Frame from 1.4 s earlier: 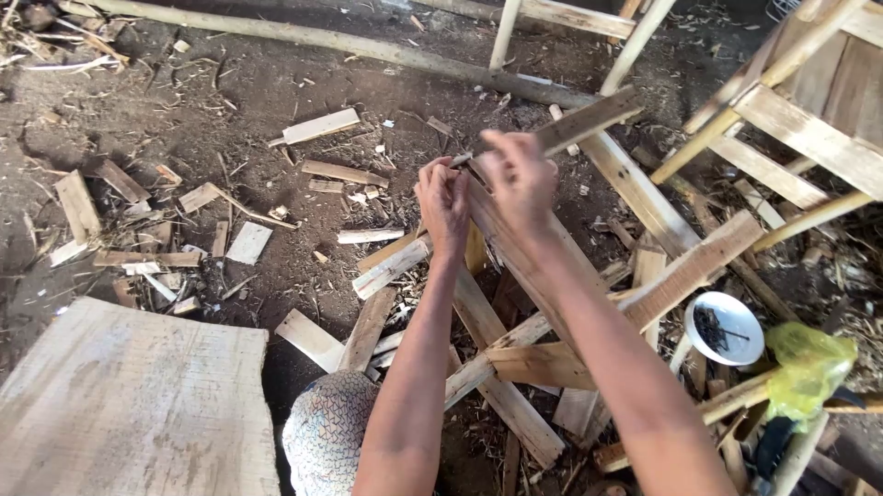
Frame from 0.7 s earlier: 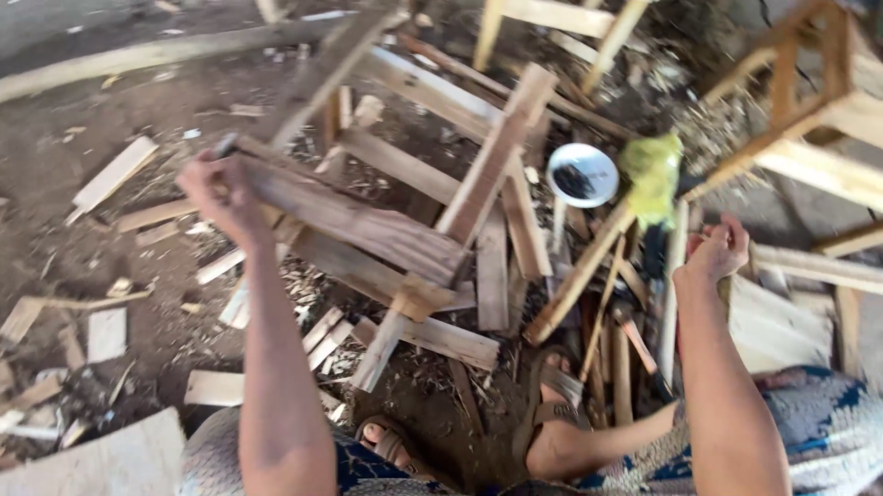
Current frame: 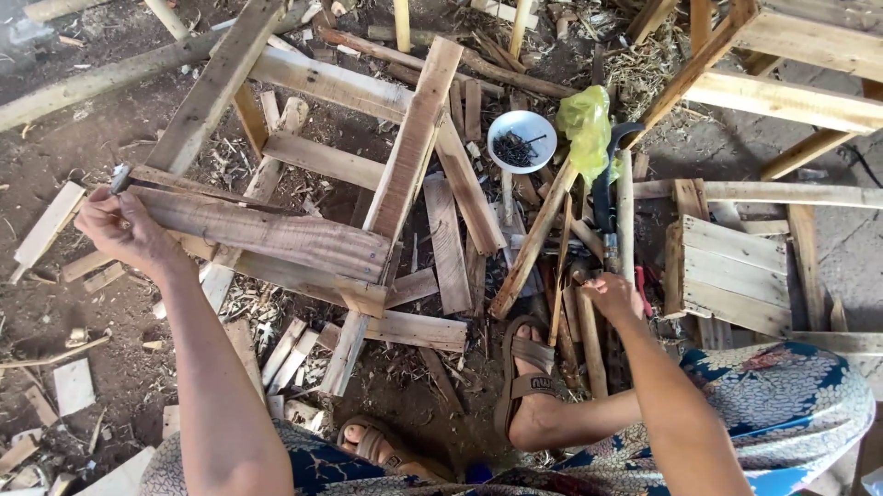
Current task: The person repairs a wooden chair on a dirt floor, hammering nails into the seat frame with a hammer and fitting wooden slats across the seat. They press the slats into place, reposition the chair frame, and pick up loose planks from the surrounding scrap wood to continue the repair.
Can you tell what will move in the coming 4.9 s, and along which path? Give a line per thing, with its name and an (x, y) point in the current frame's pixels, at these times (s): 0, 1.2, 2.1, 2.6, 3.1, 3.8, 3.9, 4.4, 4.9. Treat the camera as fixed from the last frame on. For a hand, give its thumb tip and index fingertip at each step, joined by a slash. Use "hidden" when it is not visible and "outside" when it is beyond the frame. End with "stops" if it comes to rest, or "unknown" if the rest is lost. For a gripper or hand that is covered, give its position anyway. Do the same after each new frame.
claw hammer with black handle: (596, 292) (171, 194) outside outside (7, 183) (98, 212) (108, 215) (158, 192) (143, 198)
wide wood-grain slat: (262, 231) (296, 238) (284, 234) (284, 233) (292, 231) (273, 236) (272, 237) (287, 230) (284, 230)
unfinished wooden chair frame: (352, 193) (337, 212) (323, 215) (325, 214) (333, 210) (321, 214) (326, 214) (337, 205) (346, 201)
left hand: (121, 187)/(121, 216) (146, 202)/(148, 211) (141, 198)/(137, 208) (141, 196)/(135, 205) (151, 198)/(147, 204) (124, 222)/(134, 205) (143, 228)/(127, 197) (202, 223)/(113, 201) (193, 218)/(119, 210)
right hand: (585, 290)/(595, 285) (282, 163)/(292, 165) (111, 154)/(149, 155) (130, 158)/(139, 161) (124, 165)/(159, 161) (216, 213)/(239, 181) (229, 221)/(246, 185) (249, 213)/(256, 159) (240, 217)/(253, 161)

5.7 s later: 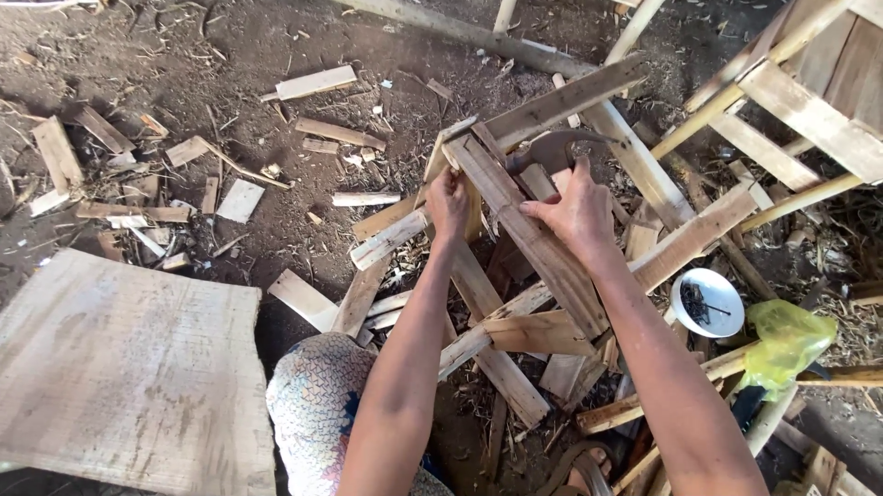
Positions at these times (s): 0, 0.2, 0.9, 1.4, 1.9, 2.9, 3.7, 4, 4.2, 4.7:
claw hammer with black handle: (564, 176) (558, 177) (561, 188) (577, 227) (581, 251) (588, 255) outside (573, 479) (587, 485) (608, 459)
wide wood-grain slat: (527, 234) (525, 235) (524, 239) (522, 239) (518, 232) (518, 231) (509, 230) (500, 231) (497, 234) (505, 228)
unfinished wooden chair frame: (593, 255) (590, 254) (590, 255) (589, 256) (587, 249) (587, 245) (572, 245) (563, 243) (563, 242) (575, 233)
tan wooden plank: (629, 340) (629, 340) (629, 340) (629, 340) (629, 340) (629, 340) (629, 340) (629, 340) (629, 340) (648, 309)
left hand: (461, 178)/(462, 179) (467, 172)/(472, 161) (463, 173)/(465, 177) (462, 164)/(468, 167) (449, 167)/(454, 168) (471, 149)/(448, 129) (460, 144)/(445, 127) (457, 136)/(436, 123) (453, 134)/(433, 122) (470, 131)/(450, 118)
right hand: (515, 206)/(566, 173) (520, 203)/(563, 172) (527, 205)/(570, 178) (523, 208)/(567, 181) (526, 202)/(567, 179) (537, 198)/(558, 193) (609, 439)/(600, 442) (570, 440)/(579, 450) (560, 439)/(563, 443) (616, 344)/(624, 348)

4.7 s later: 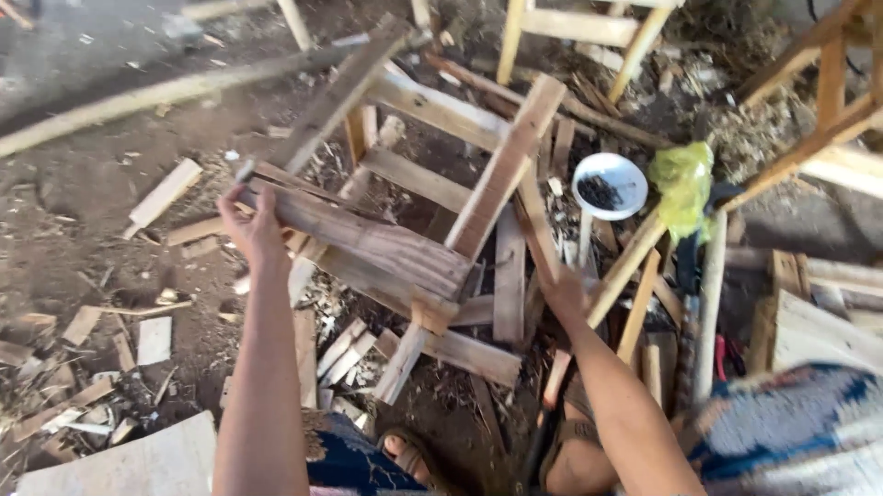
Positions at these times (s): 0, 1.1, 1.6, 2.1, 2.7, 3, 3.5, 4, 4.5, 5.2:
wide wood-grain slat: (362, 240) (372, 229) (369, 226) (378, 231) (390, 234) (389, 228) (389, 230) (384, 227) (387, 223) (396, 226)
tan wooden plank: (538, 227) (572, 267) (601, 284) (549, 356) (307, 324) (294, 304) (326, 272) (335, 260) (324, 236) (310, 223)
left hand: (267, 180)/(244, 179) (271, 177)/(250, 176) (268, 179)/(247, 174) (271, 195)/(261, 180) (281, 197)/(262, 186) (277, 192)/(257, 182) (278, 194)/(259, 184) (277, 193)/(264, 201) (278, 190)/(262, 195) (269, 190)/(274, 202)
right hand: (542, 269)/(554, 266) (581, 294)/(596, 269) (635, 284)/(643, 277) (633, 335)/(631, 343) (345, 358)/(319, 328) (315, 337)/(294, 311) (343, 301)/(334, 279) (341, 267)/(334, 259) (319, 234)/(332, 234) (334, 236)/(349, 239)

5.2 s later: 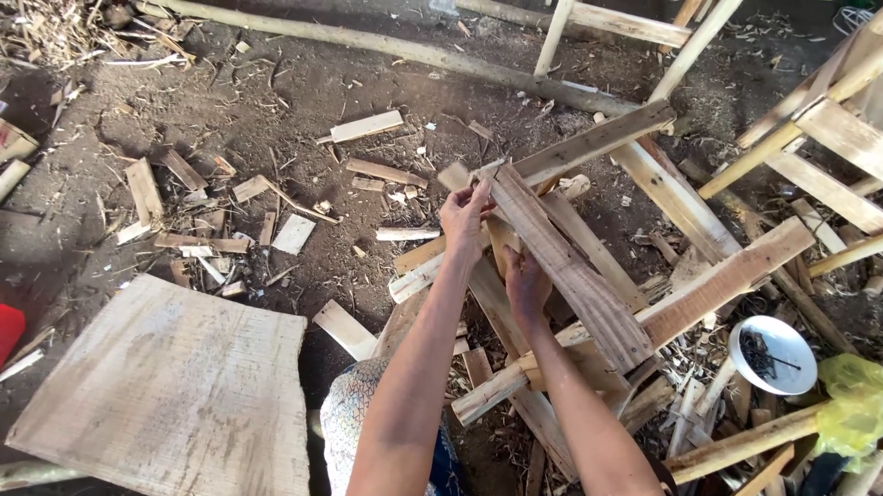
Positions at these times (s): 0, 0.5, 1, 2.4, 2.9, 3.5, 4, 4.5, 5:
tan wooden plank: (490, 223) (493, 237) (491, 230) (443, 201) stops
left hand: (486, 180)/(474, 189) (488, 186)/(474, 195) (495, 186)/(479, 190) (480, 181)/(481, 193) (507, 180)/(482, 187) (499, 182)/(480, 181) stops
right hand: (507, 247)/(512, 255) (503, 254)/(517, 248) (502, 242)/(512, 231) (510, 225)/(510, 189) (508, 224)/(509, 190) (520, 220)/(511, 182) (516, 221)/(513, 182) (506, 214)/(514, 180) (749, 304)/(752, 277)

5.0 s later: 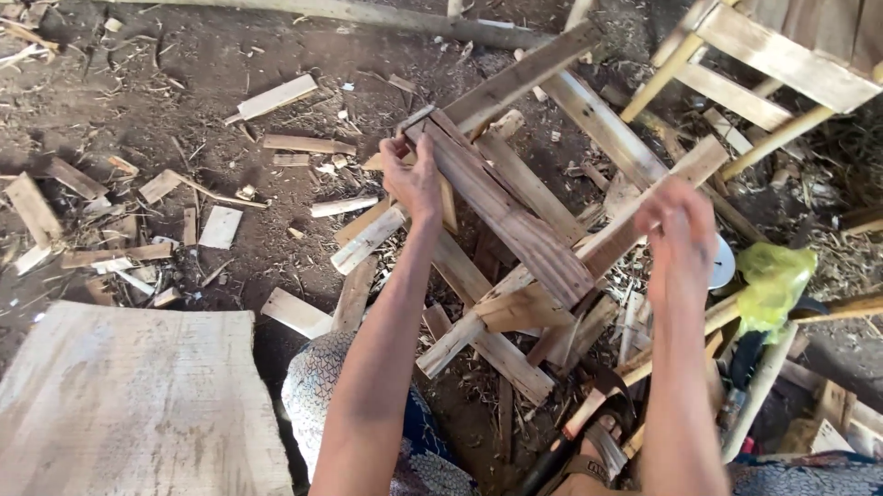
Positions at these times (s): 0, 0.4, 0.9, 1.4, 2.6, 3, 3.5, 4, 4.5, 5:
claw hammer with black handle: (579, 419) (579, 419) (579, 419) (579, 419) (596, 404) (664, 273) (462, 96) (459, 67) (454, 33) (448, 53)
wide wood-grain slat: (504, 214) (506, 218) (504, 217) (503, 220) (509, 208) (509, 201) (520, 207) stops
left hand: (430, 133)/(411, 141) (425, 132)/(407, 140) (423, 133)/(408, 140) (427, 136)/(410, 141) (432, 129)/(397, 125) (426, 127)/(404, 128) (435, 125)/(426, 133) stops
right hand: (669, 209)/(670, 184) (587, 302)/(590, 253) (586, 293)/(575, 269) (635, 324)/(637, 322) (605, 374)/(599, 377) (661, 262)/(643, 262) (493, 115)/(499, 120) (499, 79)/(502, 87) (508, 51)/(509, 53) (496, 89)/(497, 85)

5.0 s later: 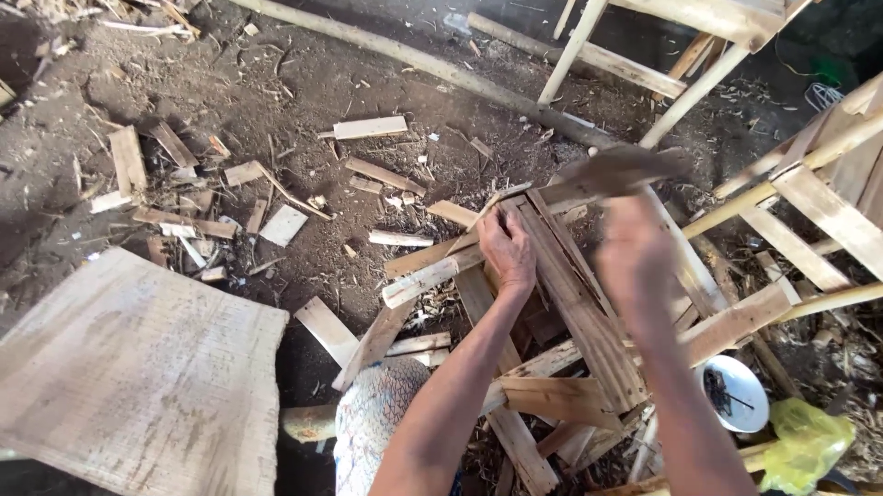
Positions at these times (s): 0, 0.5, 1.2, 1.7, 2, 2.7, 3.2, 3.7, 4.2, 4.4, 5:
claw hammer with black handle: (624, 200) (639, 244) (602, 217) (613, 228) (612, 231) (573, 188) (575, 195) (604, 224) (597, 230) (591, 232) (617, 236)
wide wood-grain slat: (579, 306) (579, 306) (580, 310) (580, 308) (575, 303) (568, 301) (570, 302) (575, 305) (573, 307) (568, 303) (551, 295)
unfinished wooden chair frame: (629, 325) (628, 325) (628, 309) (625, 312) (623, 307) (614, 304) (618, 305) (621, 304) (618, 304) (617, 303) (604, 293)
left hand: (514, 213)/(505, 208) (511, 216)/(501, 212) (512, 211)/(502, 202) (512, 213)/(499, 202) (510, 211)/(498, 202) (505, 211)/(493, 201) (508, 213)/(495, 202) (506, 213)/(495, 200) (505, 214)/(493, 201) (503, 215)/(491, 201) (496, 249)/(486, 218)
right hand: (606, 208)/(605, 204) (611, 224)/(613, 226) (571, 228)/(584, 222) (583, 235)/(595, 234) (564, 237)/(579, 225) (559, 193)/(575, 200) (556, 202)/(571, 206) (570, 228)/(591, 226) (576, 241)/(588, 233) (563, 228)/(576, 231) (580, 226)/(591, 225)

